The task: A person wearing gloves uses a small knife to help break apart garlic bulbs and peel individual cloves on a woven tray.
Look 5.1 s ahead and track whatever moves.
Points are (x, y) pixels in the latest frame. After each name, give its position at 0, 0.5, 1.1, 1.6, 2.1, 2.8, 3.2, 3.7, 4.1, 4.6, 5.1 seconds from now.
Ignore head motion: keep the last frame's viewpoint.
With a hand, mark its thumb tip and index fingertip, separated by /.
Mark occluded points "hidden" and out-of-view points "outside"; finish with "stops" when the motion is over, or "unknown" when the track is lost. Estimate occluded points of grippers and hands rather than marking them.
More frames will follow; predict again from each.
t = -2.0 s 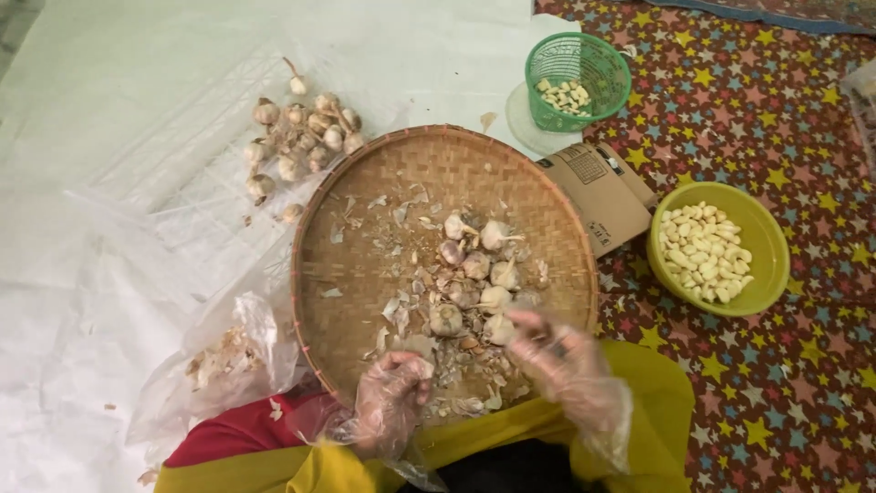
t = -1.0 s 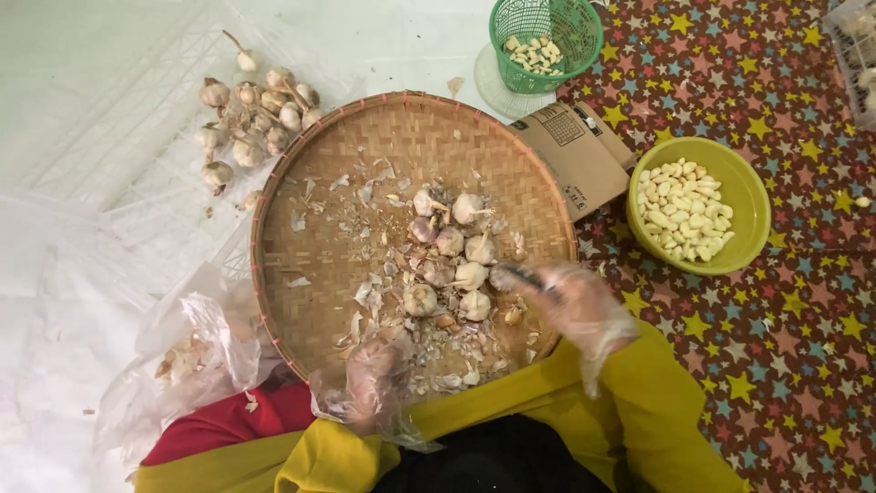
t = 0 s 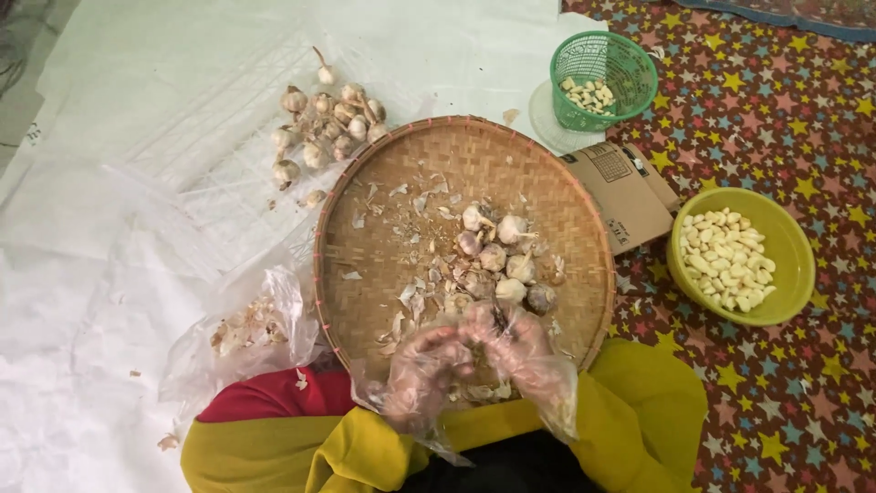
small dark knife: (500, 319) (478, 340) (466, 354) (452, 353) (453, 360) (457, 369) (453, 364) (506, 348) (452, 375) (455, 365) (460, 356)
garlic clove with papery skin: hidden (442, 334) (440, 338) (447, 340) (452, 345) (461, 352) (453, 358) (444, 366) (441, 357) (441, 360) (448, 359)
left hand: (447, 356)/(447, 326) (440, 345)/(439, 324) (437, 347)/(439, 329) (442, 362)/(442, 339) (451, 369)/(452, 354) (442, 356)/(452, 340) (443, 369)/(457, 348) (444, 366)/(444, 354) (437, 368)/(433, 349) (438, 367)/(437, 352) (447, 368)/(439, 337)
right hand: (479, 328)/(472, 312) (461, 354)/(452, 320) (461, 372)/(453, 314) (448, 370)/(434, 326) (448, 376)/(439, 345) (471, 385)/(453, 344) (464, 386)/(452, 354) (495, 358)/(483, 332) (470, 397)/(450, 356) (474, 387)/(454, 358) (481, 377)/(455, 350)

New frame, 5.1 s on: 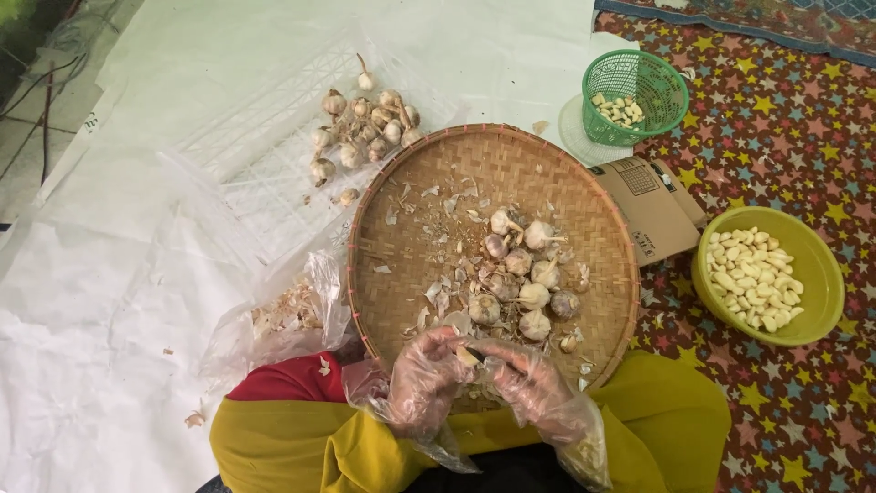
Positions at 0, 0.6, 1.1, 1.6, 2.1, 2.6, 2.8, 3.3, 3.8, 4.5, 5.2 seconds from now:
small dark knife: (478, 355) (519, 331) (469, 366) (464, 365) (496, 354) (479, 361) (491, 347) (466, 370) (490, 354) (502, 367) (512, 357)
left hand: (464, 366)/(457, 335) (463, 377)/(456, 348) (448, 353)/(444, 333) (446, 353)/(435, 332) (443, 351)/(434, 329) (448, 356)/(440, 339) (453, 354)/(445, 335) (444, 360)/(432, 336) (448, 362)/(433, 349) (455, 370)/(449, 358) (462, 370)/(451, 364)
right hand: (498, 376)/(473, 348) (510, 338)/(500, 307) (484, 387)/(462, 350) (481, 388)/(462, 360) (499, 374)/(479, 336) (488, 378)/(471, 352) (498, 370)/(481, 333) (477, 391)/(461, 360) (501, 375)/(484, 337) (481, 373)/(482, 354) (480, 372)/(480, 326)

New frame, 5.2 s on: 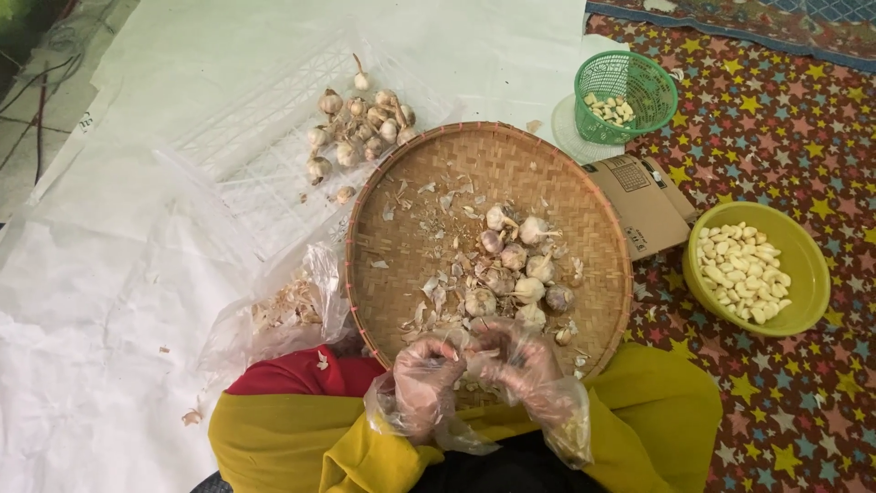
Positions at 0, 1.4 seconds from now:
small dark knife: (509, 349) (571, 322)
left hand: (459, 363)/(449, 357) (417, 347)/(405, 297)
right hand: (478, 364)/(478, 319) (576, 328)/(560, 304)

